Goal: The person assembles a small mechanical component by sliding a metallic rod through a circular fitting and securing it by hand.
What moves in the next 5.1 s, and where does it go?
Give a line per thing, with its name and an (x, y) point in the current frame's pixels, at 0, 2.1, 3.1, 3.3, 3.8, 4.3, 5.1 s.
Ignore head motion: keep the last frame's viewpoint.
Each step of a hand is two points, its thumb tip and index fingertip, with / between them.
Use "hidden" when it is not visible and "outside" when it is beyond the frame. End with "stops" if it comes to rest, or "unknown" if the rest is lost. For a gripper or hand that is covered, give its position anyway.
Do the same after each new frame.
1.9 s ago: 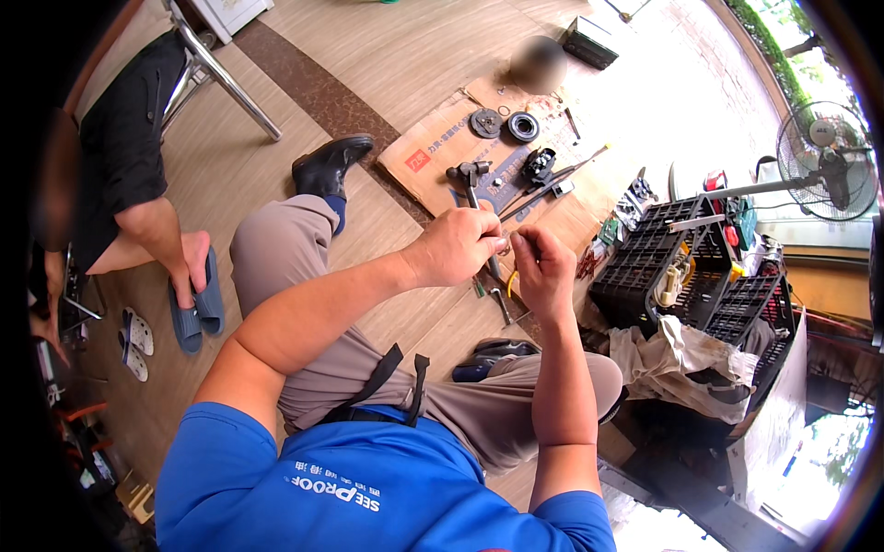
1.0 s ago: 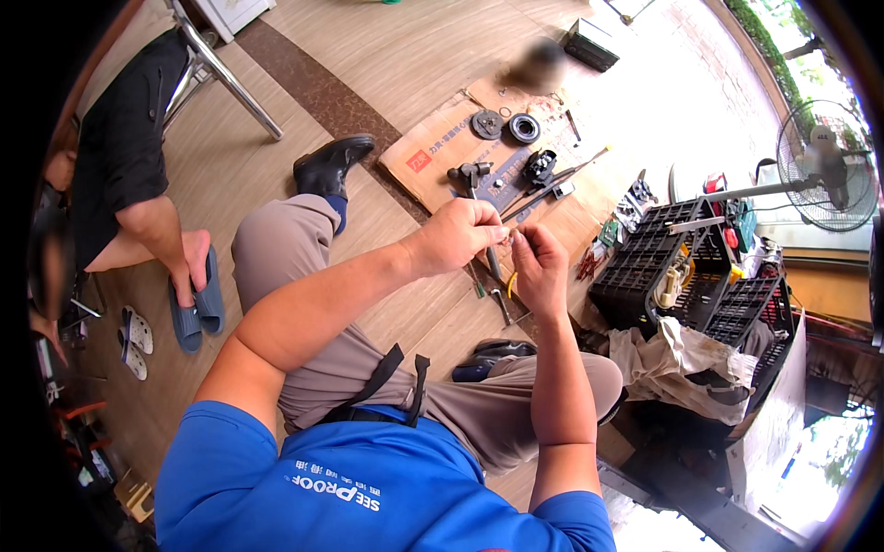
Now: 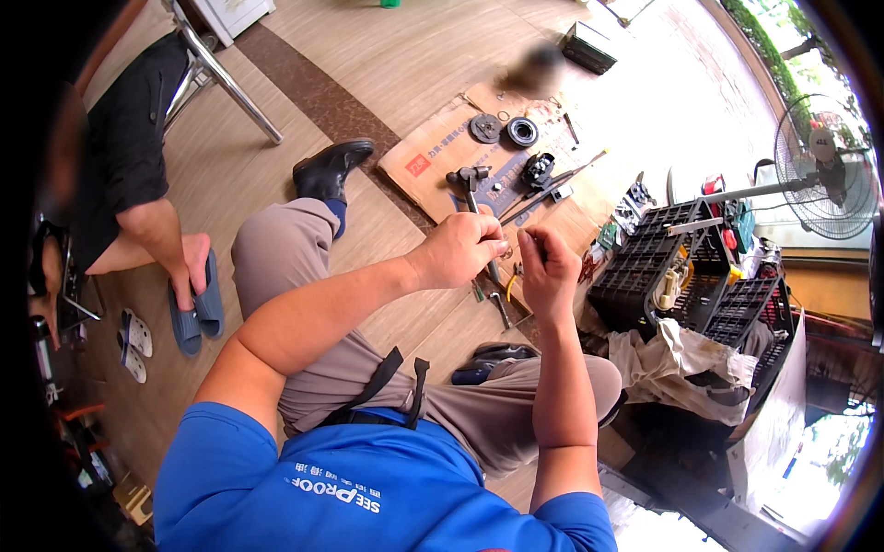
small metal fitting: (507, 250) (507, 257) (494, 225) (492, 226) (496, 226) (495, 227) (500, 247)
left hand: (502, 244)/(494, 252) (504, 252)/(498, 258) (490, 213)/(489, 227) (490, 213)/(489, 227) (493, 214)/(493, 228) (492, 217)/(494, 229) (497, 243)/(491, 250)
right hand: (523, 235)/(525, 234) (527, 234)/(527, 234) (499, 235)/(493, 228) (493, 239)/(489, 235) (498, 238)/(497, 237) (495, 242)/(496, 241) (515, 235)/(518, 234)

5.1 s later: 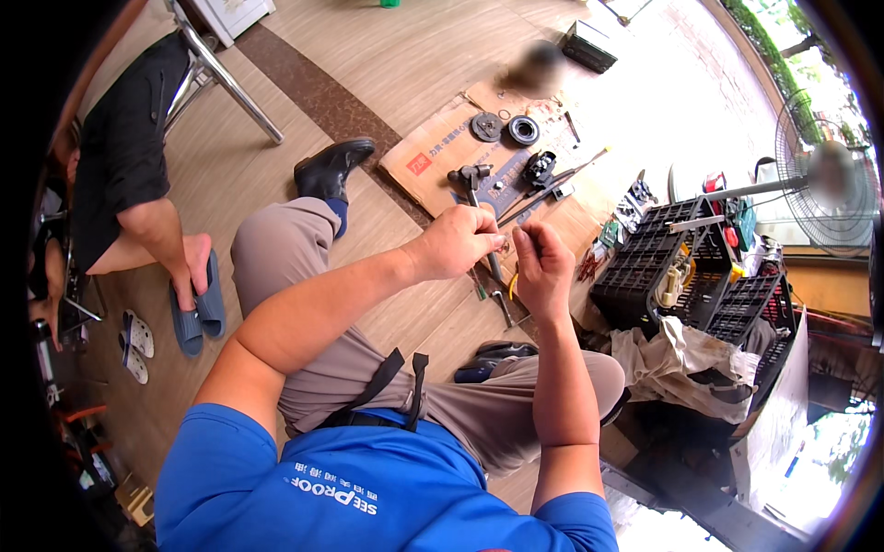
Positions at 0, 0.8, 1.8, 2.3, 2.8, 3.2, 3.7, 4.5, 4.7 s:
small metal fitting: (503, 244) (502, 245) (493, 221) (505, 243) (496, 217) (490, 211) (500, 243) (484, 195) (479, 192)
left hand: (499, 240)/(494, 248) (498, 241)/(494, 250) (489, 210)/(489, 224) (501, 236)/(492, 242) (493, 211)/(489, 222) (486, 203)/(486, 217) (498, 237)/(489, 241) (485, 193)/(486, 206) (480, 190)/(480, 203)
right hand: (517, 232)/(520, 232) (515, 230)/(517, 231) (492, 248)/(492, 241) (519, 233)/(522, 231) (506, 236)/(505, 236) (493, 254)/(494, 249) (534, 232)/(534, 231) (501, 244)/(501, 243) (496, 252)/(497, 249)

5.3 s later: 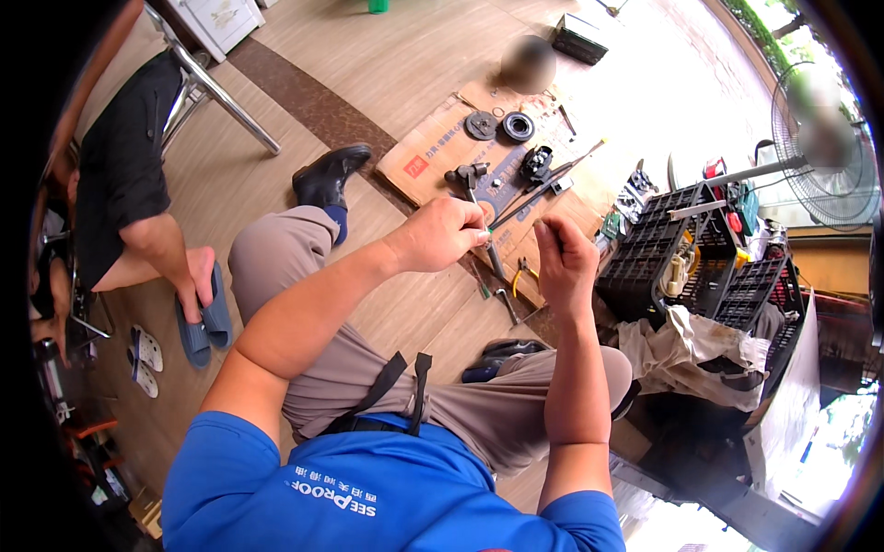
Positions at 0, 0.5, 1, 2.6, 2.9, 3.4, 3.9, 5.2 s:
small metal fitting: (488, 240) (487, 261) (488, 244) (482, 240) (480, 239) (482, 237) (473, 214) (483, 237)
left hand: (485, 233)/(475, 238) (484, 257)/(476, 259) (488, 236)/(484, 245) (478, 233)/(471, 243) (477, 232)/(471, 242) (480, 229)/(475, 240) (467, 202)/(471, 213) (479, 229)/(475, 238)
right hand: (540, 227)/(540, 226) (528, 229)/(529, 228) (514, 222)/(508, 223) (493, 236)/(497, 235) (494, 234)/(497, 232) (494, 229)/(496, 230) (481, 241)/(480, 238) (501, 226)/(502, 226)

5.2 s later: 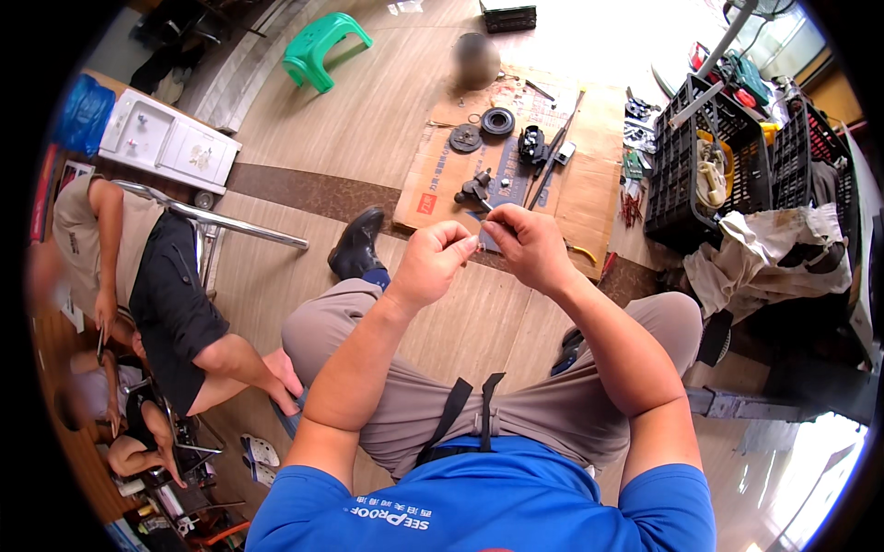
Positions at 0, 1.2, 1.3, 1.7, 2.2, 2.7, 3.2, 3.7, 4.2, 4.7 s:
small metal fitting: (479, 244) (464, 231) (453, 216) (475, 243) (458, 232) (463, 232) (463, 231) (463, 228) (464, 232) (472, 236)
left hand: (472, 239)/(473, 249) (457, 225)/(464, 234) (447, 214)/(454, 224) (467, 237)/(462, 245) (455, 230)/(456, 241) (453, 224)/(460, 233) (457, 225)/(459, 234) (451, 225)/(458, 233) (452, 225)/(459, 234) (466, 230)/(471, 240)
right hand: (488, 227)/(492, 226) (493, 224)/(495, 225) (487, 234)/(489, 235) (492, 235)/(497, 233) (506, 222)/(509, 223) (476, 238)/(474, 225) (478, 237)/(483, 235) (480, 234)/(485, 234) (475, 244)/(478, 241) (484, 235)/(487, 233)

